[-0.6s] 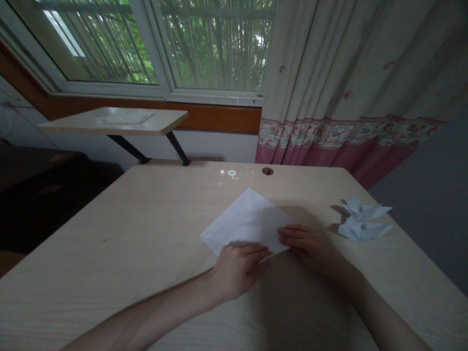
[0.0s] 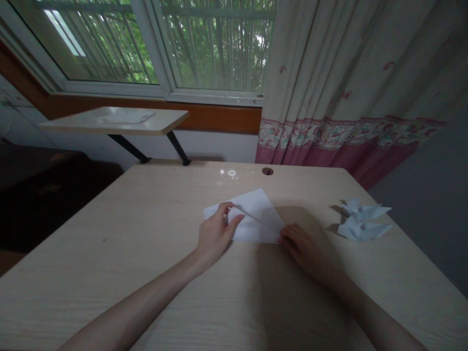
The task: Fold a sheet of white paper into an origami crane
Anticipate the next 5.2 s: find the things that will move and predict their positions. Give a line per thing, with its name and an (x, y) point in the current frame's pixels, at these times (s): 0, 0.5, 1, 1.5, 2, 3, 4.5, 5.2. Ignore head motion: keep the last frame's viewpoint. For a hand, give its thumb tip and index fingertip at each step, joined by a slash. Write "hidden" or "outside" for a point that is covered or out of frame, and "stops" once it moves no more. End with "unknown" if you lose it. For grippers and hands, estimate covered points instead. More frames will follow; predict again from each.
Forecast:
white paper sheet: (249, 216) (246, 216) (257, 222) (259, 230) (259, 233) (260, 232) stops
left hand: (241, 216)/(234, 210) (254, 241)/(265, 233) (251, 244)/(267, 238) (249, 258)/(259, 247) (245, 261)/(256, 254) (248, 263)/(258, 252) (258, 251)/(256, 246) (258, 254)/(255, 241)
right hand: (283, 239)/(281, 245) (279, 239)/(282, 247) (284, 255)/(284, 266) (280, 269)/(273, 270) (269, 302)/(260, 272) (265, 299)/(260, 272) (276, 297)/(263, 275) (267, 267)/(267, 273)

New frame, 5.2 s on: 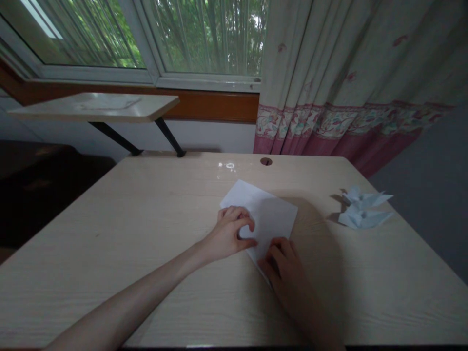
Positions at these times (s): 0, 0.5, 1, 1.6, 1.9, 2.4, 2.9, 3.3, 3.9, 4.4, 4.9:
left hand: (257, 245)/(253, 232) (257, 245)/(253, 232) (256, 245)/(253, 231) (256, 246)/(253, 232) (257, 246)/(254, 232) (257, 245)/(254, 232) (249, 233)/(252, 233) (248, 234)/(250, 233) (245, 240)/(252, 233) (251, 258)/(256, 233) (261, 273)/(257, 237)
right hand: (265, 257)/(266, 263) (266, 260)/(266, 265) (269, 269)/(269, 270) (272, 279)/(272, 280) (273, 282)/(273, 283) (275, 274)/(268, 276) (271, 271)/(256, 259) (271, 272)/(256, 259) (272, 272)/(257, 259) (281, 266)/(267, 257) (282, 264)/(269, 258)

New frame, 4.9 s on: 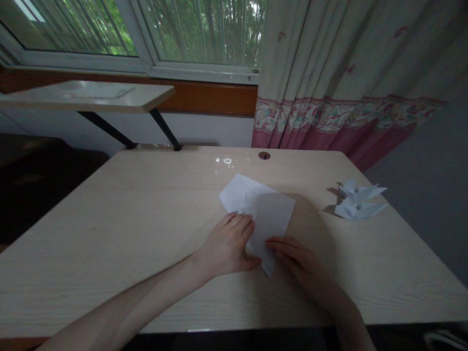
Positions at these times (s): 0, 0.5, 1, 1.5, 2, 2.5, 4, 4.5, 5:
white paper sheet: (259, 214) (259, 214) (259, 214) (259, 214) (259, 215) (259, 214) (260, 214) (249, 218) (254, 230)
left hand: (259, 262)/(255, 229) (265, 275)/(256, 231) (269, 281)/(256, 230) (250, 240)/(254, 229) (241, 230)/(252, 227) (246, 239)/(252, 226) (259, 243)/(257, 229) (242, 248)/(245, 228) (228, 251)/(247, 243)
right hand: (279, 254)/(267, 248) (278, 254)/(267, 252) (278, 254)/(268, 252) (279, 252)/(268, 251) (279, 250)/(269, 250) (279, 251)/(268, 250) (283, 248)/(271, 247) (275, 247)/(260, 233) (290, 266)/(269, 248)

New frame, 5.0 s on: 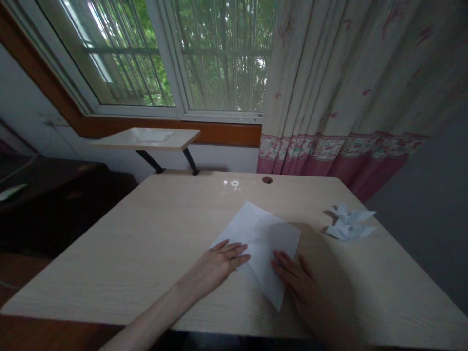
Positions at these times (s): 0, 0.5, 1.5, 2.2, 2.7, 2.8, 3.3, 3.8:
white paper sheet: (258, 247) (265, 257) (271, 251) (268, 254) (267, 248) (267, 247) (270, 243) (274, 241)
left hand: (235, 265)/(251, 258) (248, 275)/(252, 269) (253, 274)/(258, 261) (238, 274)/(247, 251) (246, 257)/(246, 253) (247, 253)/(245, 252) (249, 261)/(259, 255) (249, 256)/(268, 229)
right hand: (290, 284)/(271, 265) (299, 288)/(285, 272) (291, 268)/(285, 253) (292, 268)/(287, 260) (295, 253)/(297, 231) (295, 250)/(299, 227) (290, 247)/(293, 234) (288, 248)/(289, 242)

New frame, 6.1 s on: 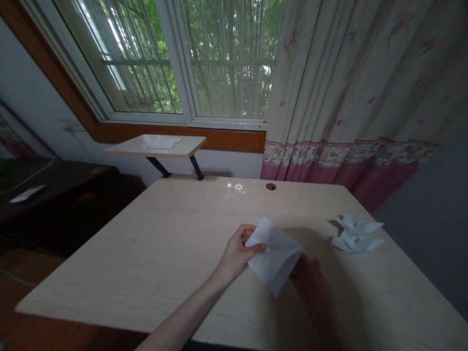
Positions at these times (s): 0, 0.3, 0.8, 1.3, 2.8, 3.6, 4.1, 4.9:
white paper sheet: (274, 254) (270, 261) (268, 252) (267, 262) (267, 270) (267, 268) (267, 267) (263, 276)
left hand: (267, 246)/(256, 233) (268, 247)/(264, 233) (264, 235)/(263, 225) (267, 241)/(269, 232) (260, 296)/(268, 254) (260, 291)/(268, 255) (252, 259)/(263, 242) (258, 246)/(261, 260)

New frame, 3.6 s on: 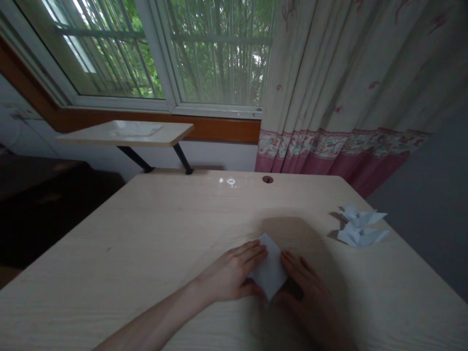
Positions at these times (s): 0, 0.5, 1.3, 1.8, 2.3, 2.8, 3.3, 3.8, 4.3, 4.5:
white paper sheet: (268, 269) (269, 269) (266, 282) (264, 287) (264, 290) (265, 294) (265, 296) (266, 300) stops
left hand: (262, 298)/(270, 256) (252, 262)/(263, 242) (259, 248)/(262, 262) (259, 249)/(265, 256) (261, 255)/(270, 259) (254, 261)/(274, 249) (254, 262)/(269, 255) (263, 291)/(259, 263) (268, 276)/(255, 262) (263, 259)/(261, 260)
right hand: (284, 289)/(279, 258) (293, 264)/(282, 251) (295, 265)/(278, 252) (281, 282)/(272, 255) (277, 278)/(274, 249) (271, 267)/(270, 249) (279, 263)/(274, 250) (276, 265)/(269, 259) (275, 271)/(269, 257) (276, 269)/(270, 256)

